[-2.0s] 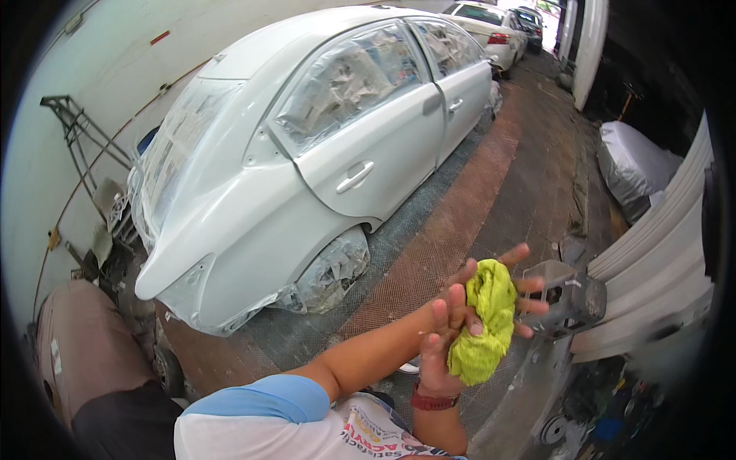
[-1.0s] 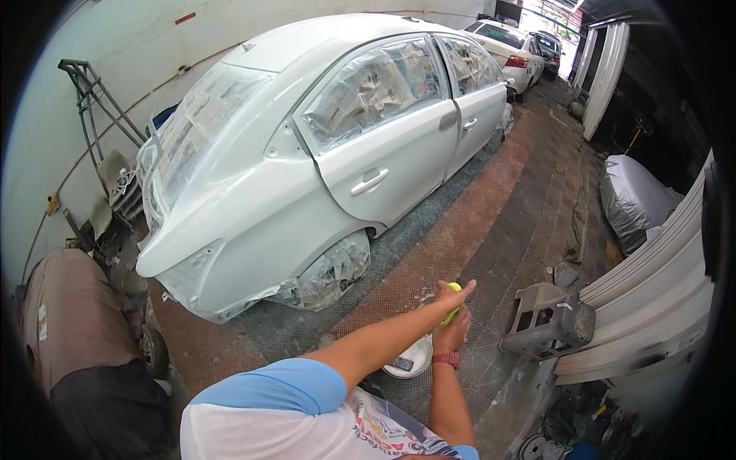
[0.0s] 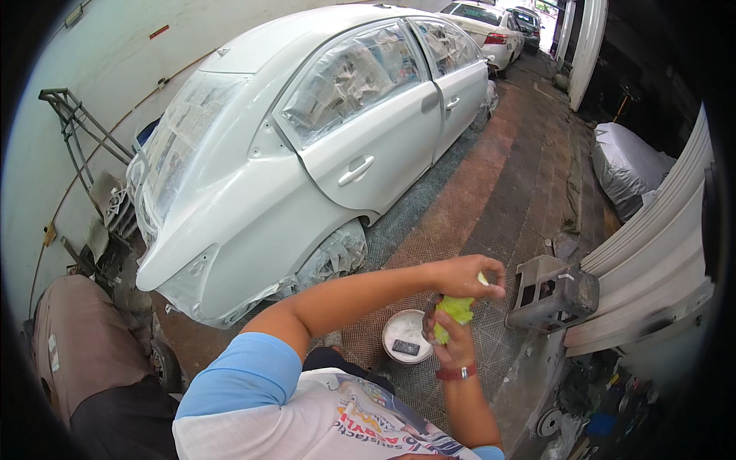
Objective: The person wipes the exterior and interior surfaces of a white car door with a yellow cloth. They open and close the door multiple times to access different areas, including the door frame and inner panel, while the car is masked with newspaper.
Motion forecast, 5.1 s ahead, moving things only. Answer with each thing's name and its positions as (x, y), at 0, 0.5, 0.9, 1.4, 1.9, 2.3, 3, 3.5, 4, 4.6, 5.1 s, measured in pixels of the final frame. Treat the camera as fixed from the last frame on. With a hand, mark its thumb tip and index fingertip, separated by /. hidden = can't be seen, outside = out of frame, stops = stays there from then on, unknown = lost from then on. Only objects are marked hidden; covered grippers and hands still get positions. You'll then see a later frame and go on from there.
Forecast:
yellow cloth: (455, 310) (443, 295) (456, 306) (438, 310) (414, 284) (441, 285) (466, 229) (433, 252) (351, 290) (248, 306) (236, 287)
left hand: (502, 295)/(497, 290) (455, 253)/(451, 256) (451, 302)/(475, 286) (431, 303)/(438, 295) (413, 297)/(409, 271) (441, 277)/(440, 276) (446, 232)/(448, 229) (451, 212)/(458, 218) (323, 251)/(325, 236) (213, 283)/(210, 274) (235, 308)/(236, 291)
right hand: (440, 313)/(438, 300) (431, 295)/(452, 282) (445, 306)/(448, 294) (419, 310)/(432, 296) (444, 364)/(465, 365) (460, 364)/(465, 366) (477, 230)/(486, 215) (457, 248)/(472, 236) (391, 307)/(394, 298) (298, 325)/(310, 316) (262, 298)/(253, 297)

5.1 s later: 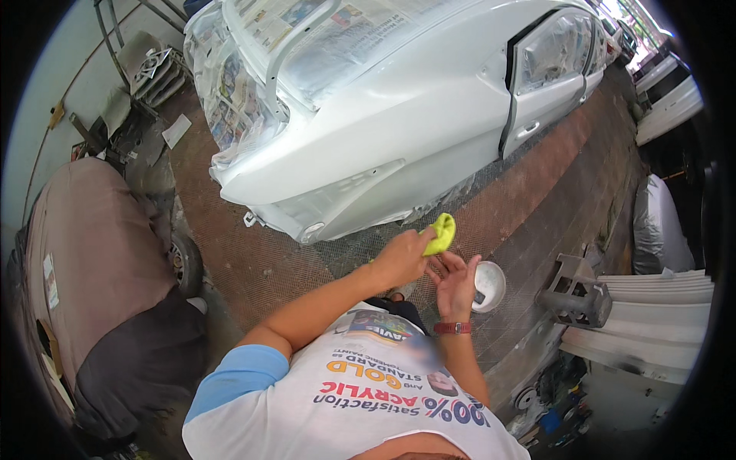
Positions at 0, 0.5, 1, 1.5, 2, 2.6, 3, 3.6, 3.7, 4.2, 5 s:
yellow cloth: (439, 235) (381, 128) (437, 68) outside (510, 15) (339, 135) (259, 182) (425, 141) (396, 134) (446, 79) (423, 80)
left hand: (436, 262)/(434, 237) (326, 260)/(325, 245) (318, 263)/(317, 255) (318, 288)/(315, 286) (310, 323)/(307, 322) (252, 284)/(250, 284) (247, 295)/(246, 298) (233, 271)/(233, 268) (234, 264)/(233, 259) (247, 282)/(243, 282) (267, 276)/(261, 279)
right hand: (472, 256)/(443, 245) (365, 146)/(394, 113) (384, 67)/(412, 43) outside (489, 4)/outside (299, 165)/(301, 136) (229, 216)/(222, 201) (411, 122)/(428, 110) (359, 130)/(377, 115) (416, 50)/(447, 41) (381, 74)/(399, 52)

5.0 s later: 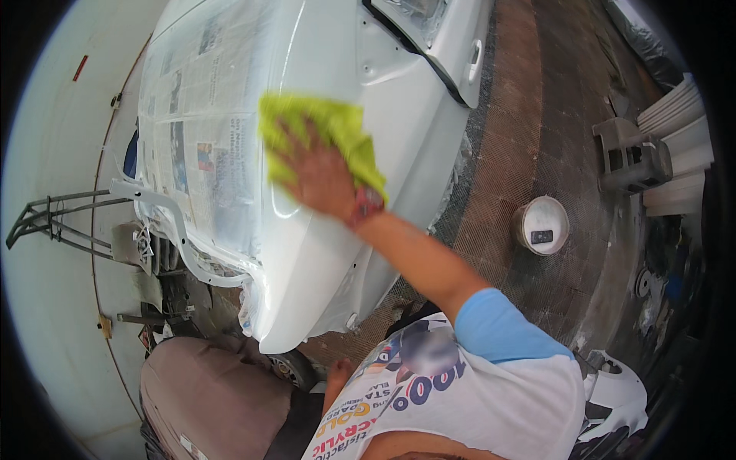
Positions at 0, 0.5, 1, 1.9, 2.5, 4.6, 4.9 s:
yellow cloth: (320, 145) (418, 94) (411, 180) (331, 364) (366, 279) (365, 309) (344, 300)
left hand: (348, 360)/(347, 363) (354, 367)/(351, 368) (347, 361)/(343, 362) (315, 356)/(333, 348) (303, 294)/(296, 263) (271, 248)/(263, 202) (328, 327)/(323, 293)
right hand: (279, 182)/(272, 148) (386, 90)/(403, 66) (394, 184)/(414, 159) (349, 348)/(342, 339) (340, 287)/(367, 253) (356, 305)/(377, 291) (344, 303)/(349, 285)

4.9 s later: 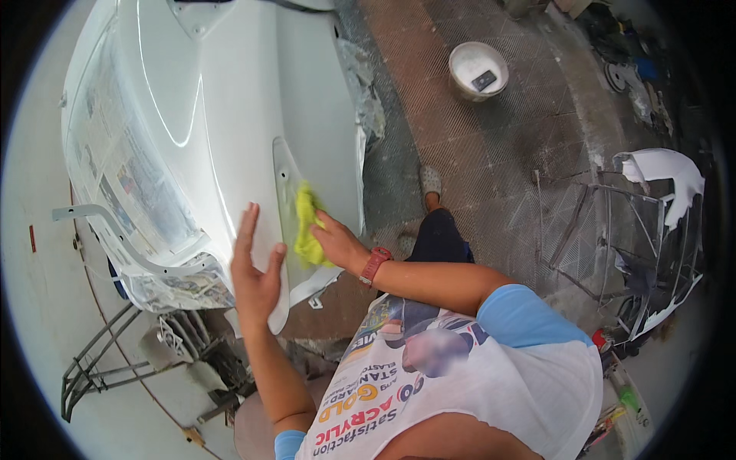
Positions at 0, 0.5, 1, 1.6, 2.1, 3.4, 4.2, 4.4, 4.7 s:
yellow cloth: (307, 225) (295, 82) (319, 106) (328, 107) (358, 150) (367, 126) (280, 81) (264, 74) (266, 80)
white plastic bucket: (477, 71) (477, 71) (477, 71) (477, 71) (474, 78) (534, 65) (542, 47) hidden hidden
left hand: (283, 244)/(252, 208) (303, 121)/(315, 83) (323, 128)/(335, 106) (336, 117)/(340, 113) (373, 155)/(368, 157) (385, 135)/(376, 123) (298, 96)/(283, 74) (291, 84)/(261, 62) (294, 83)/(263, 70)
right hand: (304, 223)/(307, 211) (436, 112)/(433, 103) (541, 201)/(544, 207) (483, 59)/(489, 66) (470, 66)/(466, 57) (538, 77)/(539, 83) (504, 36)/(501, 28) outside outside

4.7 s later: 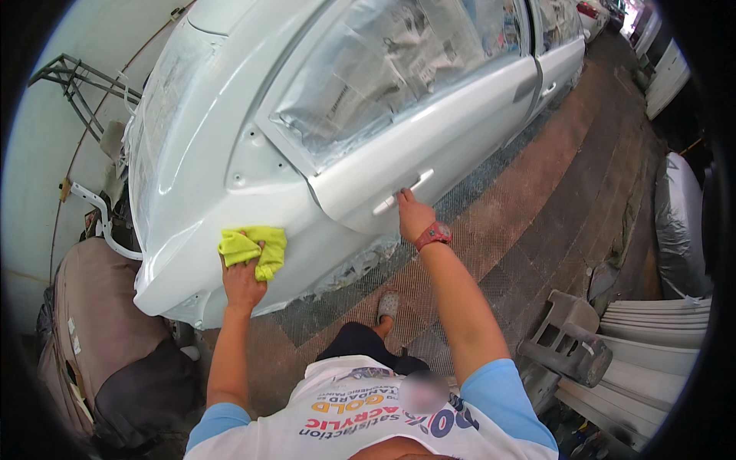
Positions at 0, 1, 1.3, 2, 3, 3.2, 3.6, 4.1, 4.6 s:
yellow cloth: (253, 248) (245, 175) (246, 119) outside (493, 17) (499, 46) (511, 150) (386, 62) (294, 229)
white rear car door: (420, 144) (579, 205) (599, 191) (587, 169) (580, 187) (584, 180) (584, 146) stops
left hand: (261, 272)/(261, 240) (266, 192)/(251, 157) (258, 140)/(252, 107) outside (513, 31)/(514, 25) (517, 54)/(517, 49) (510, 137)/(507, 140) (365, 215)/(363, 204) (344, 362)/(342, 358)
right hand: (409, 218)/(401, 196) (589, 366)/(594, 347) (643, 332)/(637, 321) (639, 347)/(633, 342) (641, 321)/(636, 332) (627, 295)/(626, 308) (538, 222)/(539, 220) (401, 52)/(382, 50) (302, 275)/(288, 255)

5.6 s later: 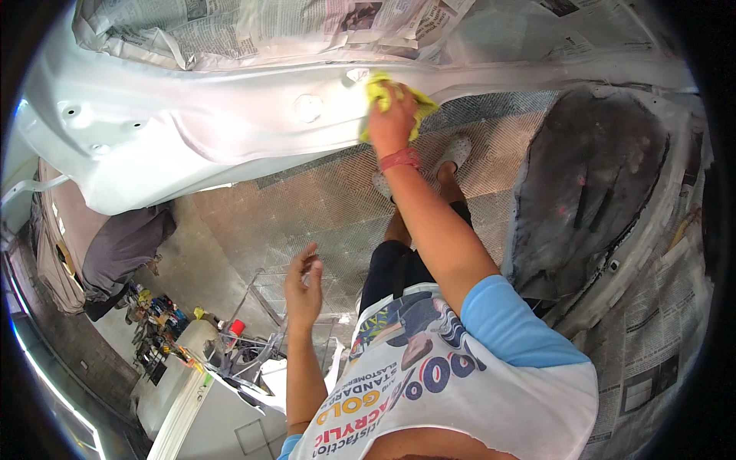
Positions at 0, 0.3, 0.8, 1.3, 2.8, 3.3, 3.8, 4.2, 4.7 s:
yellow cloth: (393, 103) (317, 157) (287, 141) (396, 102) (413, 118) (408, 128) (339, 174) (364, 150) (450, 103)
left hand: (318, 266)/(313, 250) (389, 275)/(389, 263) (400, 283)/(401, 276) (375, 257)/(372, 251) (353, 161)/(308, 108) (363, 209)/(328, 171) (296, 257)/(282, 243) (342, 260)/(336, 250) (374, 286)/(369, 282)
right hand: (373, 102)/(382, 83) (301, 168)/(311, 140) (268, 167)/(264, 128) (369, 115)/(386, 92) (413, 125)/(421, 115) (409, 122)/(422, 111) (357, 154)/(367, 140) (401, 130)/(402, 125) (465, 95)/(454, 86)

